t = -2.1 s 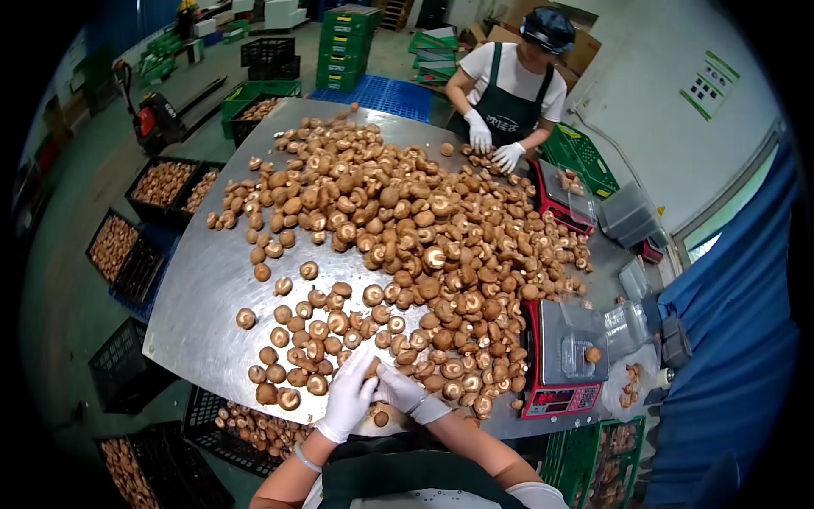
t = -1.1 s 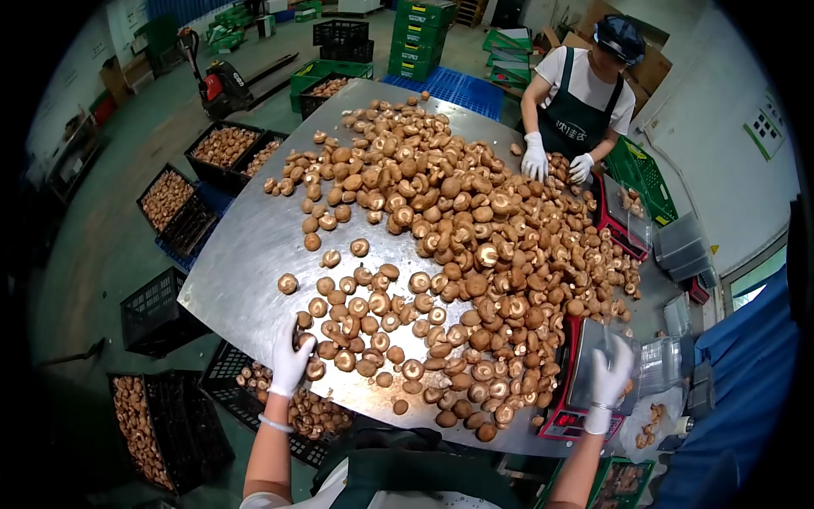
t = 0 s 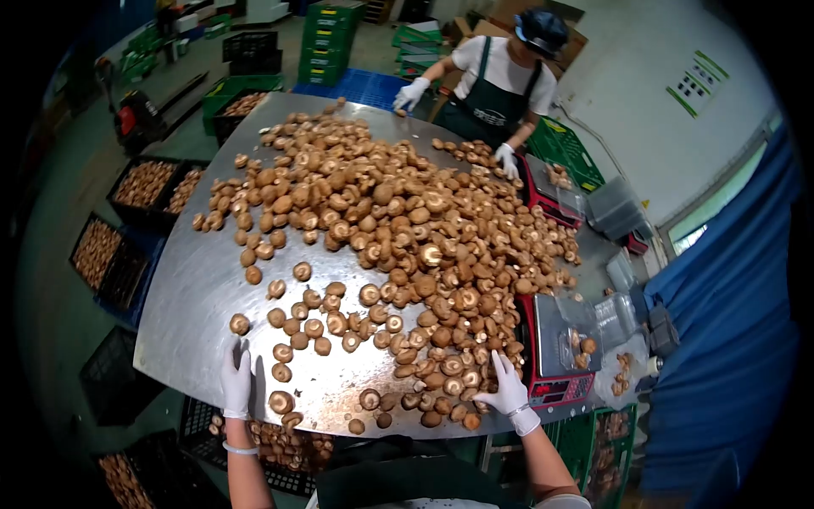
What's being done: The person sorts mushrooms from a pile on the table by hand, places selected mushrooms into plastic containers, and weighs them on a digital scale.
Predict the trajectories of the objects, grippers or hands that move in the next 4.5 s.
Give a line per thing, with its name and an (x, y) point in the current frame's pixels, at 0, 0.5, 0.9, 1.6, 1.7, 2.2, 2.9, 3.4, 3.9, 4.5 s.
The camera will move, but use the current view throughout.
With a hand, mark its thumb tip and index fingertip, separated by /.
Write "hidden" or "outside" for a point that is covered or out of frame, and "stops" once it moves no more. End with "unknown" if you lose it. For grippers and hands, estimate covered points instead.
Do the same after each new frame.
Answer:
handful of brown mushrooms: hidden hidden hidden hidden hidden (323, 362) (380, 408) (372, 407) (360, 401) (354, 396)
left hand: (247, 355)/(243, 343) (312, 304)/(314, 295) (318, 313)/(316, 299) (341, 344)/(328, 323) (365, 345)/(359, 322) (304, 359)/(315, 346) (381, 388)/(396, 379) (348, 380)/(386, 387) (346, 383)/(349, 360) (335, 373)/(359, 368)
right hand: (474, 397)/(496, 350) (423, 375)/(461, 335) (426, 345)/(438, 309) (429, 333)/(439, 302) (426, 337)/(436, 307) (377, 356)/(379, 344) (400, 291)/(406, 274) (385, 398)/(366, 367) (359, 362)/(351, 345) (498, 301)/(490, 294)

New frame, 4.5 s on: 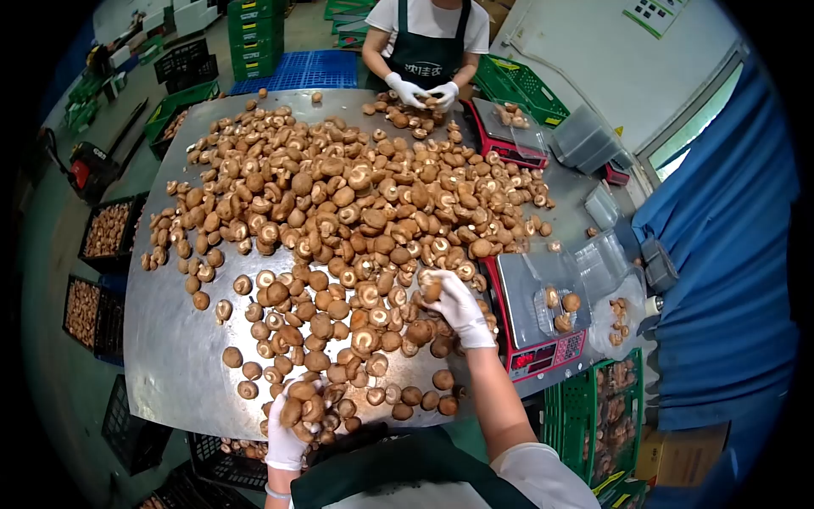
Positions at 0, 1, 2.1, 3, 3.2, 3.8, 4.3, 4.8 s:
handful of brown mushrooms: (303, 410) (561, 304) hidden hidden hidden hidden hidden hidden
small handful of brown mushrooms: (429, 293) (588, 295) hidden hidden hidden hidden hidden hidden
handful of brown mushrooms: hidden hidden (425, 396) (425, 396) (412, 396) (460, 364) (556, 302) (552, 303)
left hand: (277, 391)/(303, 380) (559, 282)/(562, 283) (376, 392)/(367, 379) (388, 394)/(387, 402) (417, 410)/(416, 393) (428, 358)/(443, 354) (567, 288)/(558, 274) (336, 432)/(304, 425)
right hand: (445, 278)/(435, 271) (603, 286)/(583, 285) (411, 346)/(407, 326) (457, 371)/(448, 353) (431, 408)/(427, 388) (506, 340)/(475, 342) (581, 316)/(589, 284) (618, 307)/(612, 299)

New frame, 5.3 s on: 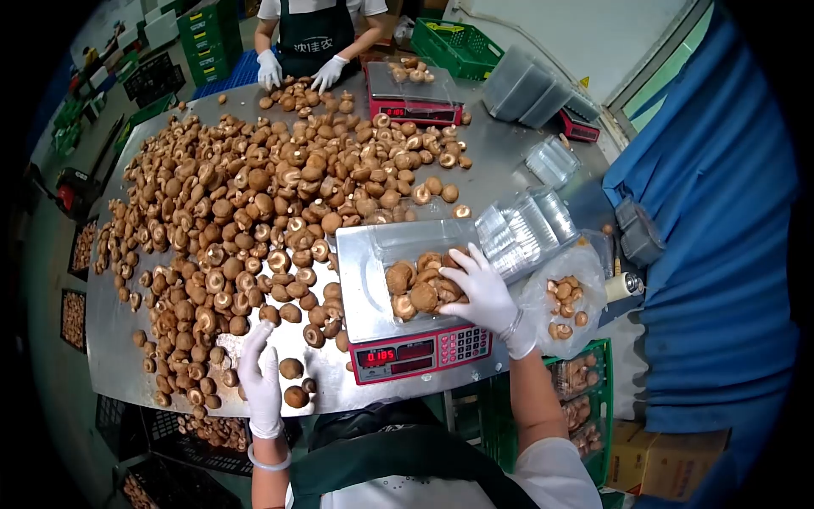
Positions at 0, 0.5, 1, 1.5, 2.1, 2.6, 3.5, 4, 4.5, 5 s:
clear plastic clamshell container: (426, 277) (426, 277) (426, 277) (426, 277) (413, 285) (407, 292) hidden hidden hidden hidden
clear plastic clamshell container: hidden hidden hidden hidden hidden hidden hidden (523, 240) (440, 281) (409, 291)
large brown mushroom: hidden (458, 284) (298, 380) (367, 365) (354, 358) (370, 345) (401, 320) (350, 321) (403, 303) (393, 314)
left hand: (271, 349)/(269, 328) (380, 356)/(383, 343) (278, 370)/(299, 361) (371, 337)/(383, 329) (360, 328)/(369, 328) (414, 329)/(412, 323) (394, 297)/(426, 299) (332, 317)/(350, 301) (420, 326)/(423, 293) (311, 404)/(305, 382)
right hand: (444, 310)/(444, 271) (457, 299)/(468, 277) (486, 283)/(485, 261) (491, 221)/(478, 207) (460, 281)/(470, 260) (464, 306)/(454, 319) (593, 297)/(601, 286) (544, 254)/(550, 261) (446, 344)/(453, 337) (410, 322)/(414, 309)

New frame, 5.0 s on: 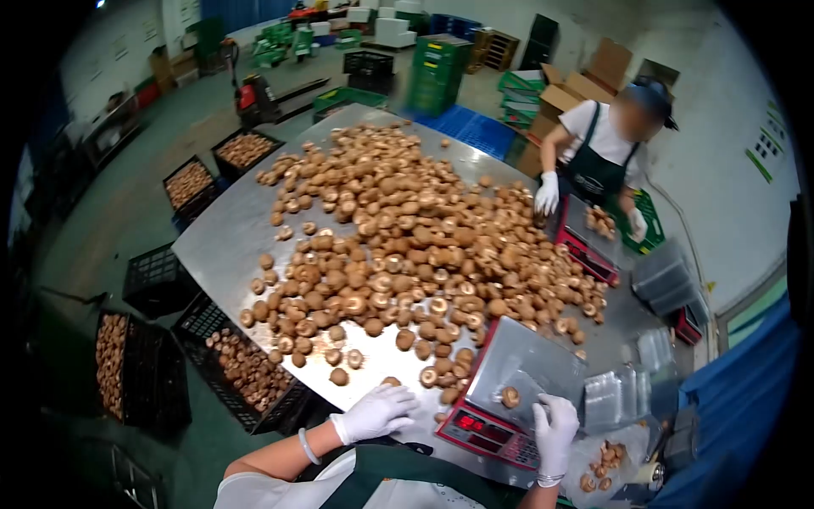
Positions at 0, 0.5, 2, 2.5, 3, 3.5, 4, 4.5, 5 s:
handful of brown mushrooms: hidden hidden hidden (378, 282) (387, 321) (373, 316) (367, 269) (366, 279) (376, 313)
left hand: (412, 423)/(418, 404) (293, 327)/(290, 299) (271, 289)/(279, 297) (265, 275)/(275, 276) (315, 245)/(319, 228) (271, 253)/(277, 240) (249, 267)/(256, 262) (298, 228)/(304, 223) (336, 276)/(347, 270)
right hand: (534, 407)/(541, 400) (320, 313)/(324, 288) (324, 290)/(337, 271) (354, 289)/(361, 279) (381, 289)/(370, 283) (364, 305)/(367, 288) (358, 276)/(353, 262) (345, 267)/(355, 257) (382, 288)/(365, 278)

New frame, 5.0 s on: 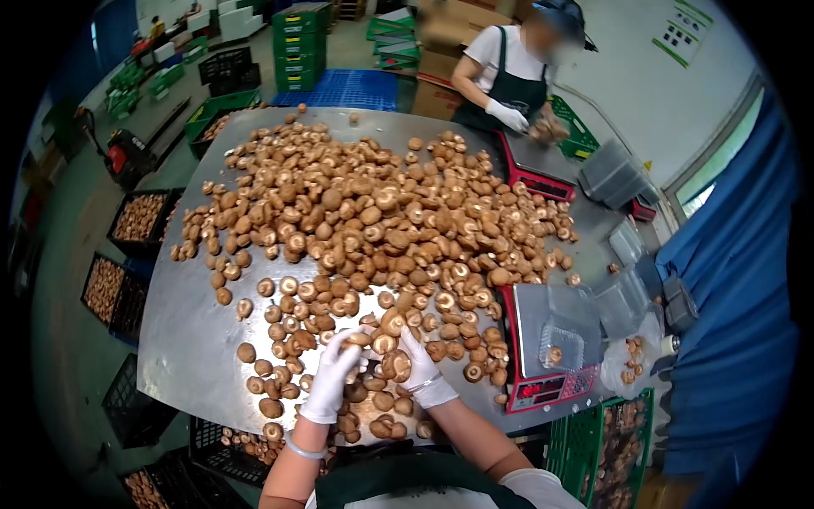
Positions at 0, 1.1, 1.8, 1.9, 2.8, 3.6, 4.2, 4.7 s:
handful of brown mushrooms: (393, 344) (570, 342) stops
brown mushroom with white underside: hidden hidden hidden hidden hidden (314, 368) (326, 351) (309, 375)
handful of brown mushrooms: hidden hidden hidden hidden hidden (395, 343) (373, 372) (395, 365)
left hand: (358, 349)/(361, 333) (362, 422)/(328, 410) (325, 439)/(317, 425) (295, 447)/(285, 434) (350, 429)/(350, 405) (317, 385)/(309, 369) (312, 351)/(323, 339) (290, 371)/(307, 359)
right hand: (403, 327)/(375, 324) (544, 350)/(541, 338) (333, 395)/(325, 380) (331, 393)/(325, 376) (376, 426)/(385, 383) (387, 357)/(387, 335) (377, 378)/(372, 357) (390, 360)/(378, 353)

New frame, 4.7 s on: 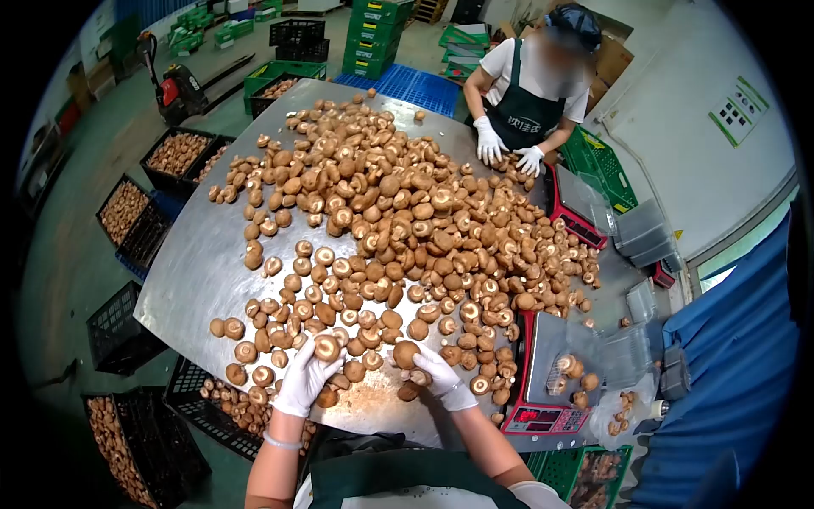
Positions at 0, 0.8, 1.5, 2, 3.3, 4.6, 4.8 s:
handful of brown mushrooms: (410, 360) (509, 374) (576, 379) stops
left hand: (310, 339)/(329, 332) (473, 387)/(476, 361) (391, 404)/(391, 383) (324, 408)/(324, 390) (270, 345)/(257, 322) (317, 365)/(326, 354) (310, 366)/(318, 353)
right hand: (412, 352)/(399, 343) (542, 367)/(524, 353) (507, 367)/(505, 347) (374, 338)/(375, 315) (426, 343)/(425, 334) (403, 326)/(413, 303) (420, 319)/(423, 302)

